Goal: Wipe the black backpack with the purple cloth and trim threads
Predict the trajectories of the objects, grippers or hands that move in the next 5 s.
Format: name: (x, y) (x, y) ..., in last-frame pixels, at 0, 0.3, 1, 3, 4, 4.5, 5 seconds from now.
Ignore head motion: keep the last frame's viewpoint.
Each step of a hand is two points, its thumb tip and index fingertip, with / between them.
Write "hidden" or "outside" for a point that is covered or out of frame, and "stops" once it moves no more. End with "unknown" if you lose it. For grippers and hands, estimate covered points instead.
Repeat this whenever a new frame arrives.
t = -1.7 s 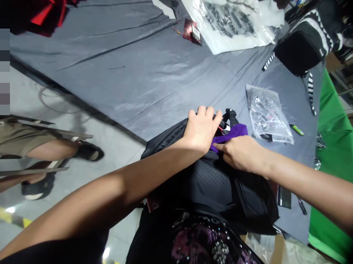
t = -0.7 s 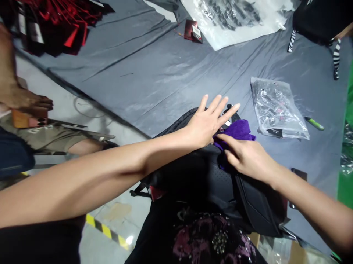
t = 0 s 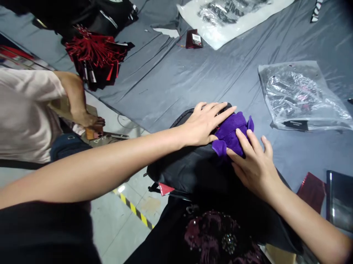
purple cloth: (233, 133) (234, 134) (233, 138) (273, 125) (231, 139) (231, 140) (222, 133)
left hand: (216, 137)/(234, 108) (221, 137)/(236, 108) (219, 133)/(241, 114) (206, 129)/(217, 105) (190, 135)/(204, 102) (189, 133)/(193, 103) (188, 132)/(195, 103)
right hand: (235, 161)/(227, 152) (236, 161)/(228, 150) (242, 155)/(236, 141) (265, 134)/(263, 120) (216, 150)/(217, 150) (223, 152)/(219, 151) (194, 155)/(194, 151)

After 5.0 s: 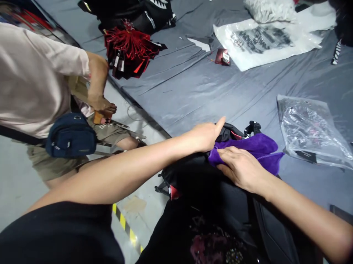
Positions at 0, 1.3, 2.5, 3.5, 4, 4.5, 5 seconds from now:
purple cloth: (251, 152) (239, 142) (244, 136) (241, 139) (239, 135) (236, 134) (236, 134)
right hand: (220, 166)/(218, 162) (241, 155)/(233, 154) (228, 155)/(229, 152) (235, 162)/(238, 162) (228, 156)/(229, 154) (227, 151)/(226, 151) (225, 149)/(223, 151)

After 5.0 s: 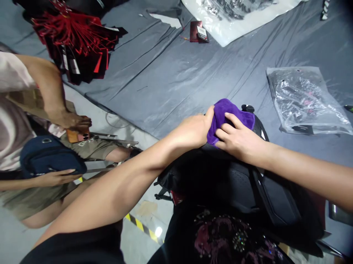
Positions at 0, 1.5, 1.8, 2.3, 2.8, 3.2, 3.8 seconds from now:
black backpack with white-lettered strap: (234, 177) (231, 173) (225, 171) (236, 175) (229, 183) (225, 214) (227, 187)
purple cloth: (229, 120) (302, 12) (248, 82) stops
small black and pink card: (303, 129) (303, 129) (303, 129) (301, 128) (283, 137) (246, 153) (217, 149)
left hand: (204, 132)/(213, 110) (206, 134)/(213, 109) (210, 135)/(211, 108) (210, 138)/(211, 108) (218, 136)/(215, 106) (245, 175)/(239, 181) (198, 159)/(180, 136)

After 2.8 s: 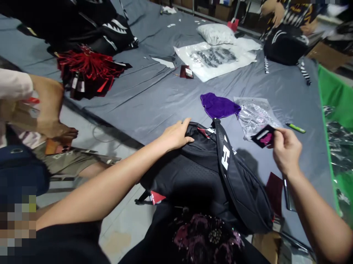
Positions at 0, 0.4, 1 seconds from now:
black backpack with white-lettered strap: (201, 176) (190, 184) (198, 178)
small black and pink card: (240, 141) (204, 145) (191, 149)
left hand: (194, 139)/(192, 119) (203, 156)/(201, 161) (178, 158)/(165, 140)

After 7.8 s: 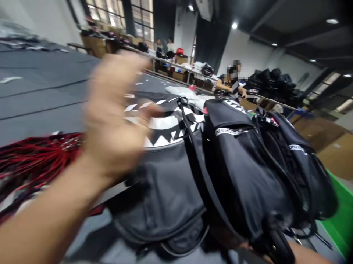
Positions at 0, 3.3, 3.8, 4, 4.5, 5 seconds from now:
stack of black shark-teeth backpacks: hidden (199, 111) (197, 112) (200, 115) (227, 121) (197, 112)
left hand: (165, 107)/(155, 68) (153, 160)/(162, 151) (174, 155)/(169, 150) (170, 158)/(142, 143) (229, 207)/(232, 187) (222, 214)/(220, 207)

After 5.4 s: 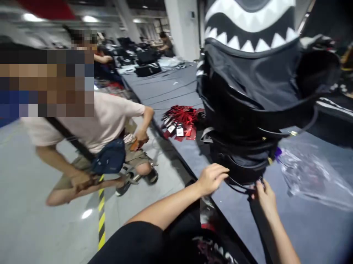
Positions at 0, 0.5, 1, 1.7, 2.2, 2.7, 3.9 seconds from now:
hang tag with red string: hidden hidden hidden (188, 142) (198, 188) (182, 200) (206, 180)
left hand: (225, 172)/(226, 169) (184, 112)/(180, 107) (187, 114)/(188, 112) (191, 123)/(192, 121) (203, 166)/(207, 167) (195, 179)/(201, 176) (212, 171)/(214, 173)

